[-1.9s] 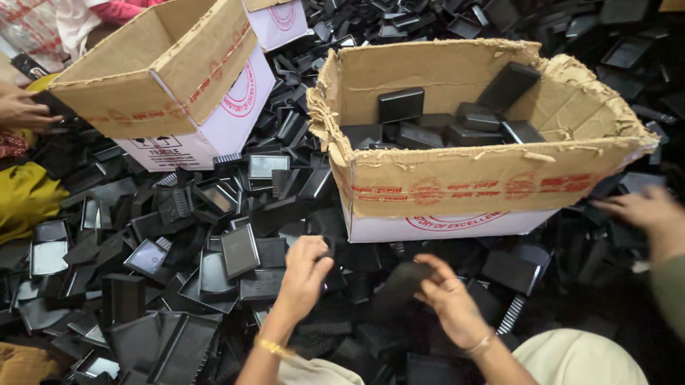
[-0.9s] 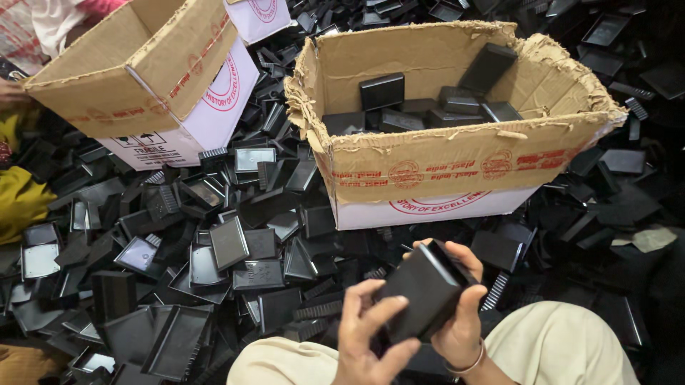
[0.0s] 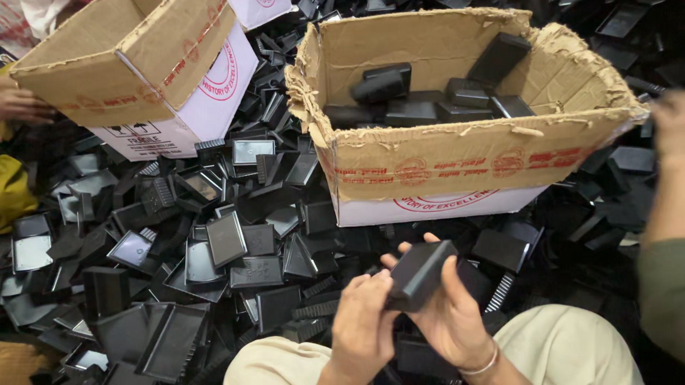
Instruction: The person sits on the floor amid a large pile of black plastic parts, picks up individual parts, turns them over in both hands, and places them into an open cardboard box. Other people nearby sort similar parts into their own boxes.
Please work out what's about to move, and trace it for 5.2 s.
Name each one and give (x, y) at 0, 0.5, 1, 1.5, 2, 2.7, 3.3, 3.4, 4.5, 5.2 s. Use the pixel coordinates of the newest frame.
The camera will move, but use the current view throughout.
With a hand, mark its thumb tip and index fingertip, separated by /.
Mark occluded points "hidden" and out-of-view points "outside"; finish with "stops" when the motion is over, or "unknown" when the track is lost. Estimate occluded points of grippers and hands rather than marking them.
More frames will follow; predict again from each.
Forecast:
black plastic case: (420, 275) (490, 31) (434, 93) stops
black plastic case: hidden hidden (306, 216) (385, 300) (386, 293) (513, 62) (500, 82) stops
black plastic case: hidden hidden hidden hidden hidden hidden (364, 297) (377, 303) (514, 36) (467, 83)
left hand: (397, 304)/(384, 276) (312, 217)/(314, 205) (311, 244)/(300, 218) (379, 341)/(377, 294) (359, 307)/(360, 273) (254, 239)/(224, 224) (360, 335)/(367, 287) (370, 343)/(378, 295) (295, 228)/(292, 219) (339, 276)/(341, 250)
right hand: (458, 265)/(428, 243) (449, 166)/(455, 155) (388, 320)/(390, 305) (412, 332)/(406, 255) (407, 295)/(404, 261) (349, 259)/(360, 238) (392, 328)/(394, 256) (397, 334)/(399, 252) (449, 152)/(493, 120) (380, 333)/(381, 304)

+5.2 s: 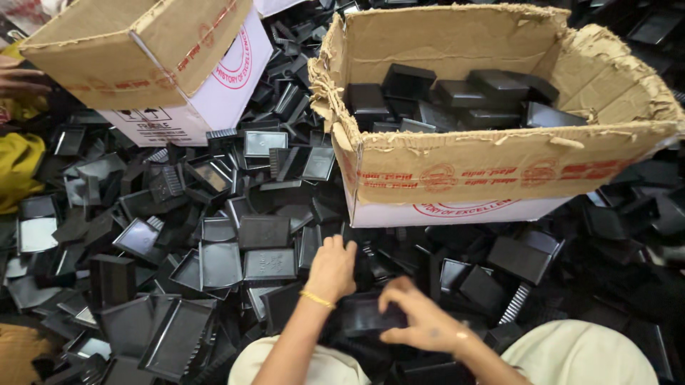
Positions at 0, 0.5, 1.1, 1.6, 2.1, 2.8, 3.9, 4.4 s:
black plastic case: (369, 315) (396, 301) (396, 299) (412, 286) (455, 132) (407, 98) stops
left hand: (345, 275)/(348, 249) (385, 341)/(394, 262) (395, 349)/(398, 295) (399, 341)/(390, 285) (326, 252)/(313, 222) (338, 257)/(328, 235) (433, 356)/(430, 304) (399, 314)/(388, 278)
right hand: (386, 336)/(387, 307) (403, 345)/(403, 265) (414, 344)/(425, 256) (434, 313)/(451, 242) (461, 188)/(480, 164) (507, 272)/(511, 240) (444, 343)/(447, 260) (449, 286)/(447, 259)

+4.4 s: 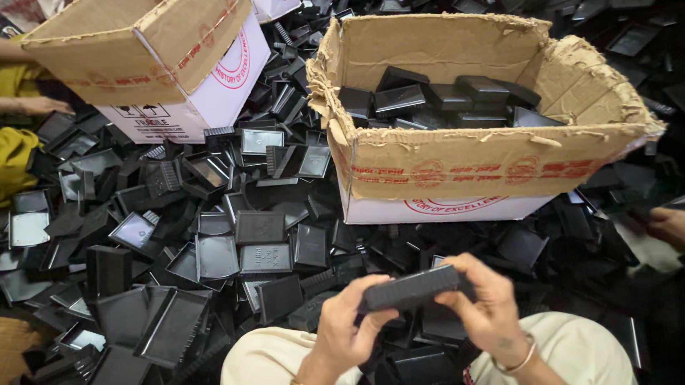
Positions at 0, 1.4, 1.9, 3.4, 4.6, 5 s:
black plastic case: hidden (384, 298) (399, 308) (399, 97) stops
black plastic case: hidden hidden hidden (313, 239) (376, 287) (379, 268)
left hand: (390, 304)/(379, 271) (387, 340)/(379, 290) (385, 364)/(393, 313) (323, 258)/(308, 226) (384, 333)/(380, 277) (352, 289)/(348, 257)
right hand: (438, 279)/(436, 253) (392, 344)/(393, 248) (396, 361)/(413, 254) (363, 290)/(371, 270) (391, 318)/(392, 242) (407, 264)/(407, 239)

